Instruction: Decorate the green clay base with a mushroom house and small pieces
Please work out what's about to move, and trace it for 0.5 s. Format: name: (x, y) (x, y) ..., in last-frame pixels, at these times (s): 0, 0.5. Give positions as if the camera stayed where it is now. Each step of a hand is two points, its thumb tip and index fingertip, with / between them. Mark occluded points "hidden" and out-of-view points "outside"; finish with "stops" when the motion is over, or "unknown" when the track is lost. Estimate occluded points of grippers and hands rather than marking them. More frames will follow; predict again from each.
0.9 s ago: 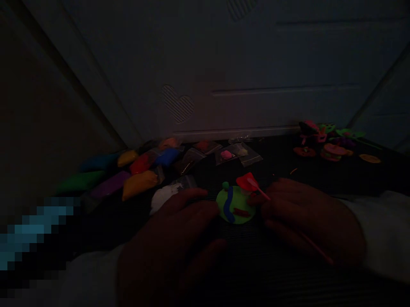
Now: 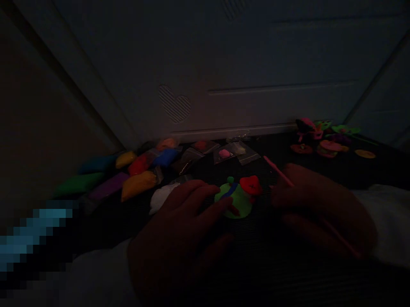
left hand: (224, 230)/(233, 199) (241, 239)/(251, 203)

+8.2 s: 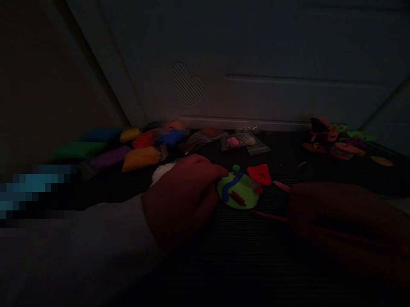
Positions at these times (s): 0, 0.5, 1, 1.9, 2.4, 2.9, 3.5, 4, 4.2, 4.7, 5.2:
green clay base with mushroom house: (238, 189) (241, 190) (245, 190) (247, 190) stops
pink spoon-tipped sculpting tool: (324, 230) (327, 220) (329, 199) (326, 186) (284, 168) (284, 176) stops
left hand: (214, 186)/(228, 180) (215, 185)/(226, 182) (220, 189)/(232, 190) (225, 196)/(232, 197) (226, 197)/(234, 197) (259, 264)/(255, 271) (260, 258)/(275, 281) unknown
right hand: (305, 231)/(304, 240) (313, 222)/(313, 233) (318, 203)/(321, 212) (302, 184)/(300, 185) (300, 185)/(288, 182) (308, 210)/(286, 208) (298, 221)/(278, 216) (296, 223)/(277, 218) (297, 226)/(277, 219) (296, 222)/(278, 219) (295, 222)/(278, 219)

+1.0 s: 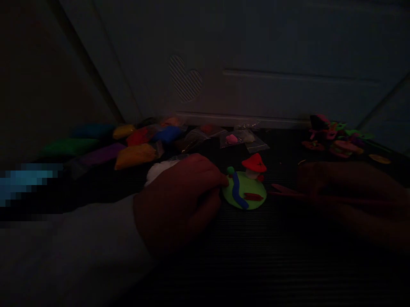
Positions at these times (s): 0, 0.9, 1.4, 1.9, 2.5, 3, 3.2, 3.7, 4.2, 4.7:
pink spoon-tipped sculpting tool: (333, 199) (329, 185) (284, 167) (285, 174) stops
left hand: (219, 188)/(231, 189) (224, 195)/(231, 196) (225, 196)/(234, 196) (260, 267)/(256, 273) (261, 260)/(277, 284) unknown
right hand: (320, 203)/(323, 211) (304, 183)/(301, 184) (301, 184)/(288, 181) (310, 210)/(287, 207) (300, 221)/(279, 215) (297, 223)/(277, 217) (298, 225)/(277, 218) (297, 222)/(279, 218) (296, 221)/(278, 218) (298, 222)/(276, 216)

